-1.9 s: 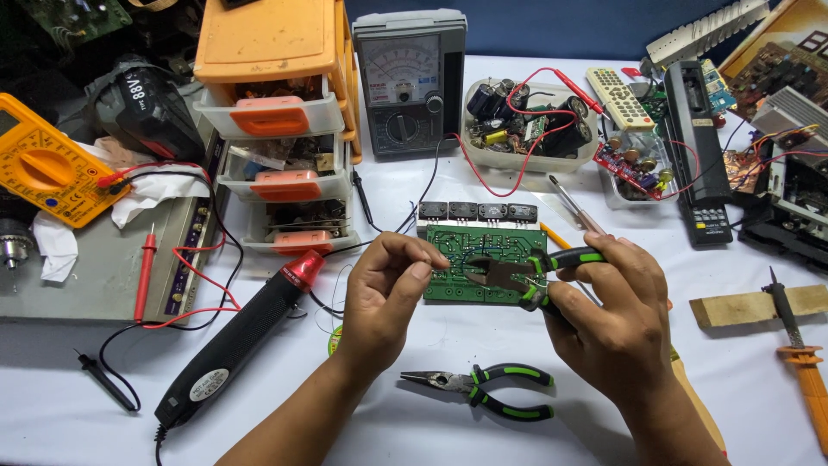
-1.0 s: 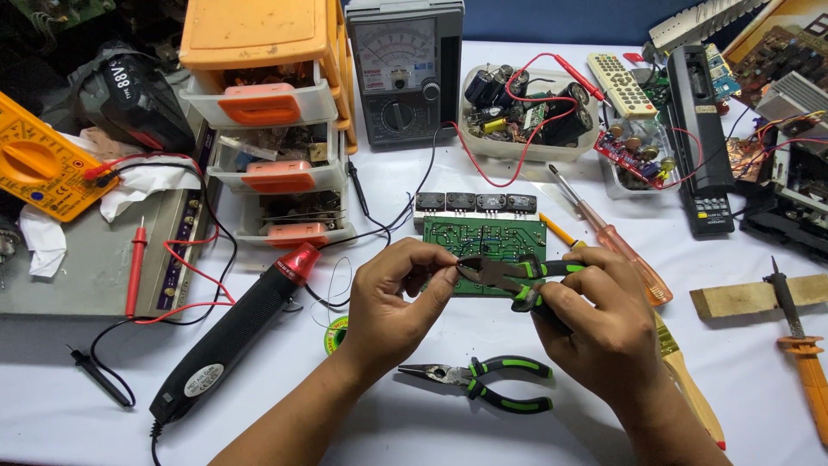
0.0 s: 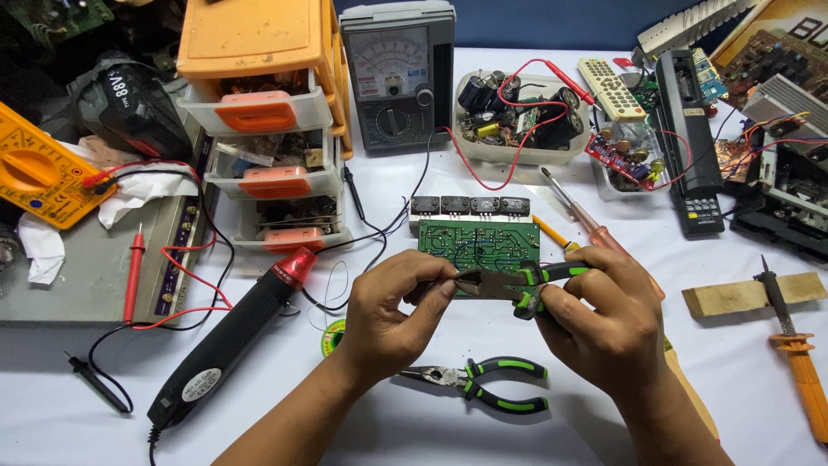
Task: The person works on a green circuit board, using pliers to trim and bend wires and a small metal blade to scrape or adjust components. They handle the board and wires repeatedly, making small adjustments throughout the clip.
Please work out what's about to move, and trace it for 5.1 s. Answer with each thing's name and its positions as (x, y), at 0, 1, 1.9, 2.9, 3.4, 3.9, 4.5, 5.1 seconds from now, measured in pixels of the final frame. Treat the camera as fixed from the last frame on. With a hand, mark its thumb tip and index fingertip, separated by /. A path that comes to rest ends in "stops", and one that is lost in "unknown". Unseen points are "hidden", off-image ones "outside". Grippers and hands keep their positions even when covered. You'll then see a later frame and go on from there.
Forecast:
green and black diagonal cutting pliers: (524, 286) (522, 285) (523, 288) (499, 308) (519, 293) (519, 274) (518, 283) (518, 290)
left hand: (451, 285)/(455, 282) (451, 286)/(457, 287) (468, 302)/(461, 296) (467, 305)/(428, 324) (456, 276)/(416, 301) (447, 275)/(462, 280) (450, 282)/(460, 278) (470, 302)/(450, 294)
right hand: (531, 294)/(546, 295) (534, 291)/(542, 293) (536, 293)/(543, 297) (517, 329)/(499, 315) (512, 316)/(516, 292) (532, 290)/(531, 284) (534, 287)/(532, 291) (536, 300)/(535, 298)

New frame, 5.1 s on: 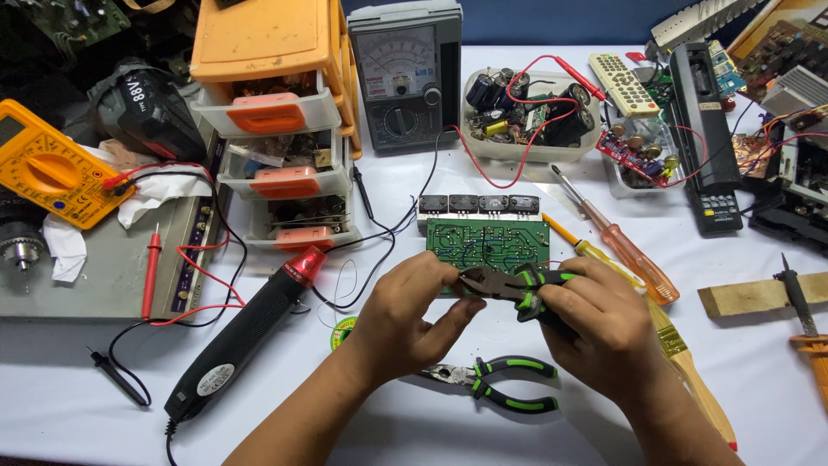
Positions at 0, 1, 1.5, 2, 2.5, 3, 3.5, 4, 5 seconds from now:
green and black diagonal cutting pliers: (524, 287) (537, 285) (555, 271) (650, 138) (545, 132) (518, 125) (534, 126) stops
short thin wire piece: hidden hidden (458, 270) (423, 243) (426, 237) (433, 246) (434, 245) (441, 250) (483, 287)
left hand: (475, 299)/(455, 291) (440, 274)/(431, 289) (444, 272)/(457, 281) (413, 252)/(420, 252) (420, 246)/(423, 244) (425, 251)/(430, 250) (425, 252)/(427, 251) (432, 255)/(438, 255) (474, 293)/(470, 295)
right hand: (543, 298)/(541, 296) (533, 298)/(536, 284) (544, 282)/(554, 272) (648, 168)/(648, 167) (557, 158)/(562, 140) (530, 146)/(541, 126) (629, 314)/(624, 293) (607, 231)/(599, 223) (495, 283)/(497, 283)

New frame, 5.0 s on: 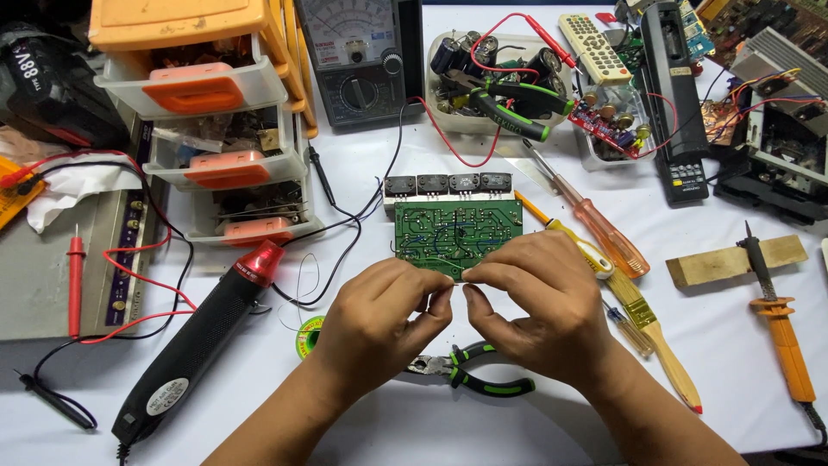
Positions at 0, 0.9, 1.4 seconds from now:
left hand: (448, 288)/(443, 291) (451, 296)/(446, 299) (396, 255)/(404, 242)
right hand: (469, 277)/(472, 278) (503, 278)/(502, 291) (780, 328)/(826, 295)

